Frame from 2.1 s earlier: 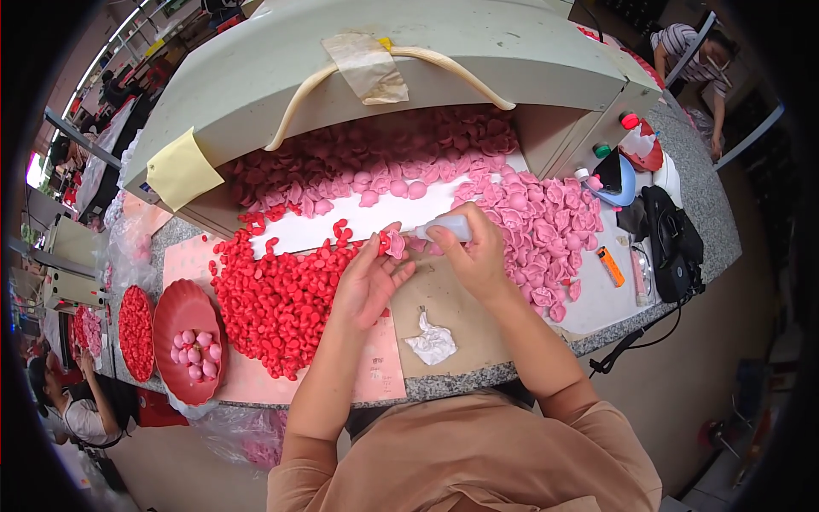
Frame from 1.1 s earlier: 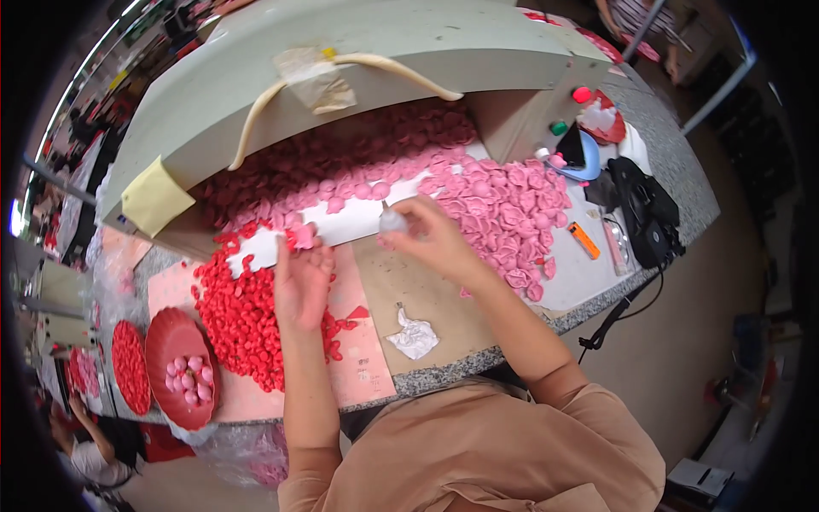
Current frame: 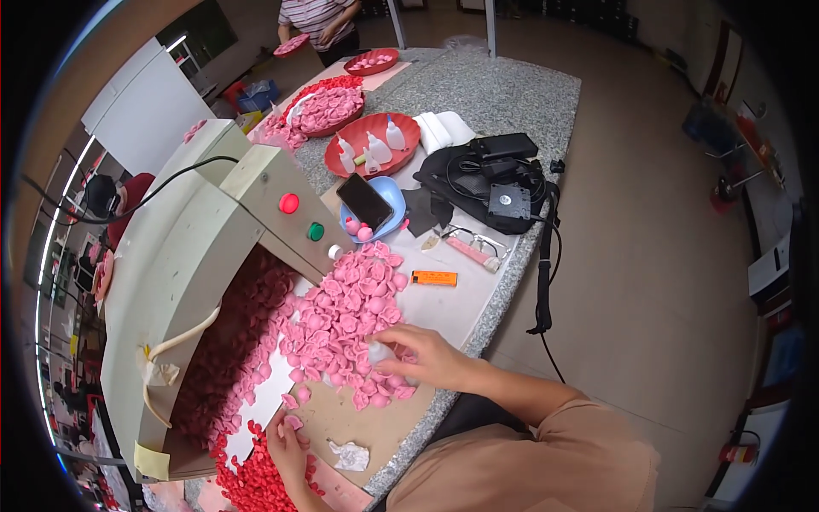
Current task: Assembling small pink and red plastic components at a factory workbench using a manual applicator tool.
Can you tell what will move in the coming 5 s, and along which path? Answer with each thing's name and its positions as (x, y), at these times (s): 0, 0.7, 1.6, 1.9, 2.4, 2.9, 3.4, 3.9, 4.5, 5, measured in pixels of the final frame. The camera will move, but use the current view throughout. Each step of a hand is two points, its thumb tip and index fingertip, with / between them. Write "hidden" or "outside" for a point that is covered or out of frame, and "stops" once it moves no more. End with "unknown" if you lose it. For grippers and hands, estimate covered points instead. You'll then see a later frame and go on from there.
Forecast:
small translucent glue bottle: (380, 353) (354, 398) (300, 432) (261, 435) (267, 434) (274, 436) (275, 436) (275, 435) (274, 434) (269, 425)
pink toy shell with red feet: (292, 422) hidden hidden (271, 442) stops
orange lighter: (435, 278) (435, 278) (425, 270) (292, 395) (298, 405) (299, 411) (297, 414) (297, 414) (296, 416) (354, 301)
left hand: (286, 425)/(285, 415) (344, 404)/(345, 389) (312, 429)/(296, 418) (270, 432)/(253, 428) (273, 438)/(257, 430) (278, 439)/(263, 430) (279, 441)/(263, 430) (280, 441)/(264, 429) (278, 438)/(264, 429) (274, 424)/(261, 415)
right hand: (382, 370)/(375, 341) (386, 401)/(366, 378) (422, 280)/(417, 270) (282, 379)/(287, 390) (282, 385)/(295, 405) (284, 394)/(290, 402) (283, 397)/(290, 405) (285, 396)/(291, 405) (285, 396)/(290, 411) (358, 299)/(356, 282)

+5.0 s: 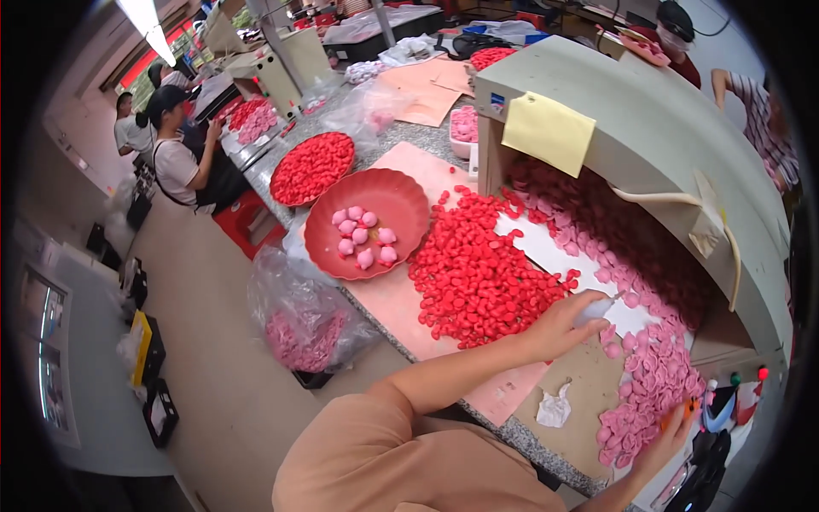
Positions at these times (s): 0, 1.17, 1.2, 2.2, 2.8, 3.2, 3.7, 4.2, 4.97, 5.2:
small translucent glue bottle: (594, 311) (592, 434) (590, 434) (537, 417) (545, 427) (574, 438) (614, 388) (615, 338) (635, 358) (629, 358)
pink toy shell with red feet: (612, 348) (612, 348) (612, 348) (612, 348) (612, 348) (612, 348) (579, 329) (589, 321) (588, 329) (586, 331)
orange lighter: (685, 410) (658, 465) stops
crumpled white tissue: (554, 408) (559, 398) (559, 393) (540, 377) (550, 382) (560, 366) (593, 381) stops
left hand: (601, 323)/(603, 301) (540, 404)/(544, 398) (545, 397)/(547, 393) (537, 368)/(550, 362) (539, 374)/(554, 363) (558, 364)/(562, 361) (574, 339)/(578, 310) (584, 332)/(595, 309) (576, 317)/(589, 312) (575, 319)/(587, 316)
right hand: (682, 410)/(688, 399) (586, 437)/(591, 421) (584, 437)/(590, 421) (537, 418)/(527, 407) (554, 427)/(528, 419) (576, 442)/(562, 426) (615, 392)/(615, 376) (616, 340)/(614, 325) (635, 354)/(636, 354) (626, 352)/(630, 353)

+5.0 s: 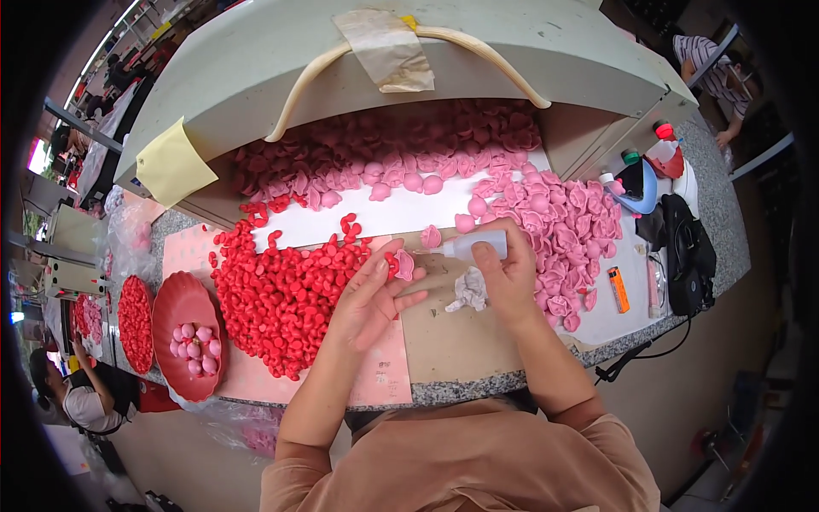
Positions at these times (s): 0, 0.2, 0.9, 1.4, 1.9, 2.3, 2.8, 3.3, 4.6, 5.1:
small translucent glue bottle: (476, 247) (468, 254) (463, 257) stops
right hand: (471, 246)/(476, 240) (456, 255)/(468, 246) (450, 260)/(462, 250) (449, 261)/(460, 252) (447, 264)/(459, 251) (449, 263)/(459, 251) (448, 263)/(458, 250) (446, 265)/(459, 252) stops

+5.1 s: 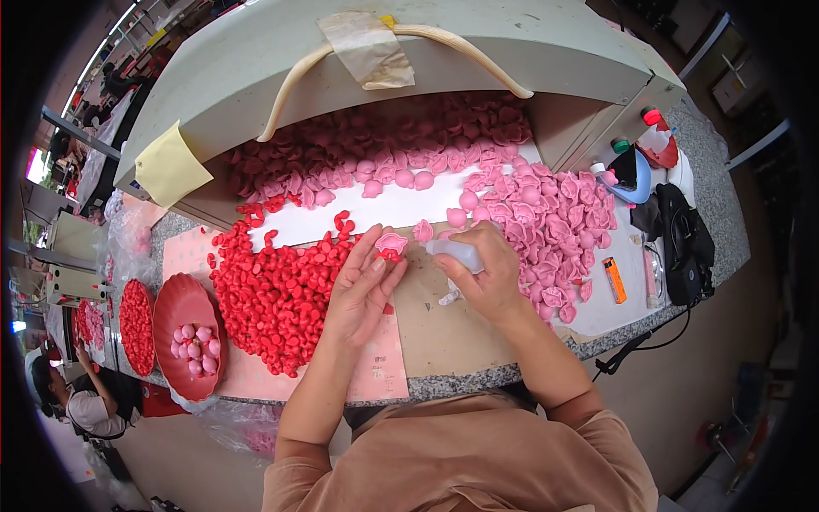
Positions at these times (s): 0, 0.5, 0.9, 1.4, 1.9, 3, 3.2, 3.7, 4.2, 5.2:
small translucent glue bottle: (456, 255) (456, 254) (457, 254) (453, 257) (448, 262) (451, 260) (462, 248) (488, 216) (532, 227) (454, 277)
pink toy shell with red feet: (392, 246) (388, 244) (388, 244) (388, 244) hidden (392, 245) (392, 244) (385, 249) (362, 242) (344, 232)

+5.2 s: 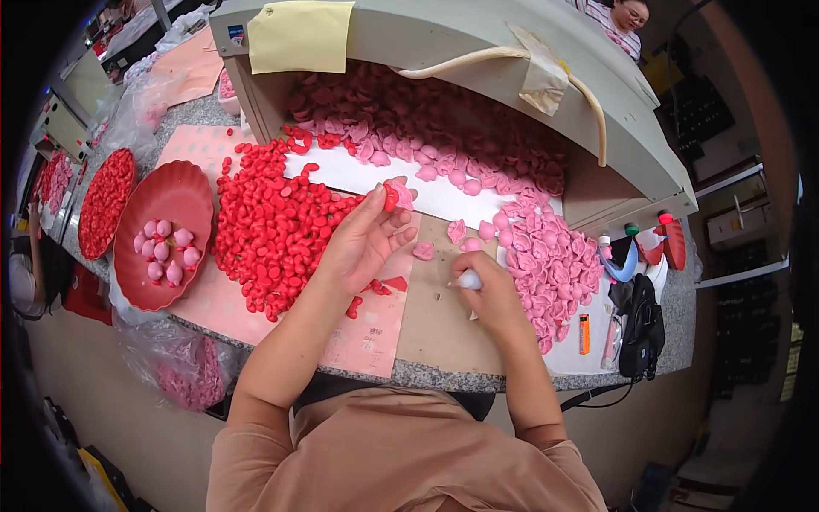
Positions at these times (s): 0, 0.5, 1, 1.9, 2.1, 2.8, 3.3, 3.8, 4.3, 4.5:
small translucent glue bottle: (468, 279) (462, 273) (457, 265) (445, 283) (444, 279) (494, 259) (476, 265) (482, 260) (479, 268) (465, 272)
pink toy shell with red feet: (398, 196) (407, 192) (408, 197) (411, 205) (407, 207) (422, 228) (439, 247) (445, 254) (449, 258) (437, 263)
pink dome-shaped toy shell: hidden hidden hidden hidden hidden (464, 247) (449, 247) (453, 250) (457, 258) (444, 264)
left hand: (375, 190)/(399, 182) (382, 190)/(406, 180) (392, 191)/(412, 187) (391, 202)/(408, 190) (387, 205)/(406, 193) (405, 219)/(422, 212) (427, 238)/(443, 230) (437, 249)/(448, 231) (437, 266)/(443, 249) (441, 276)/(446, 251)
right hand: (458, 283)/(457, 267) (444, 277)/(444, 264) (446, 276)/(453, 264) (436, 291)/(435, 267) (435, 288)/(433, 266) (464, 265)/(465, 237) (452, 266)/(456, 239) (454, 266)/(458, 234) (448, 275)/(454, 248) (440, 281)/(450, 250)

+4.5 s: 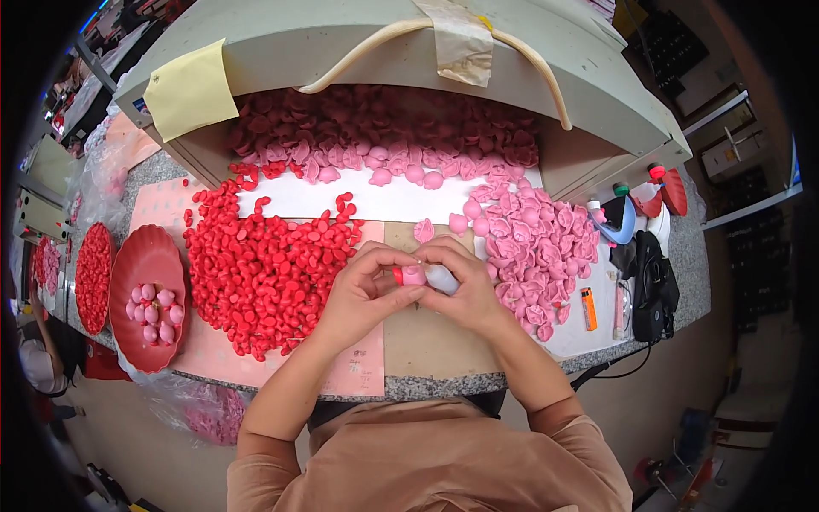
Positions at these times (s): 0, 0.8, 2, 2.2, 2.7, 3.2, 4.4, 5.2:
small translucent glue bottle: (440, 278) (446, 279) (444, 275) (442, 278) (442, 282) (443, 277) (460, 263) (439, 276)
pink toy shell with red feet: (407, 275) (405, 276) (403, 275) (401, 277) (401, 281) (401, 277) (386, 243) (401, 262)
pink dome-shaped toy shell: (415, 275) (410, 274) (400, 277) (398, 277) (399, 281) (399, 278) (380, 241) (397, 265)
left hand: (413, 289)/(413, 262) (395, 293)/(391, 262) (400, 295)/(395, 259) (400, 294)/(394, 258) (401, 295)/(396, 262) (404, 292)/(398, 259) (372, 250)/(378, 223) (387, 270)/(387, 248)
right hand: (415, 292)/(419, 258) (406, 293)/(409, 264) (412, 289)/(405, 264) (409, 292)/(403, 268) (408, 293)/(407, 279) (410, 288)/(406, 271) (423, 271)/(432, 251) (406, 281)/(413, 249)

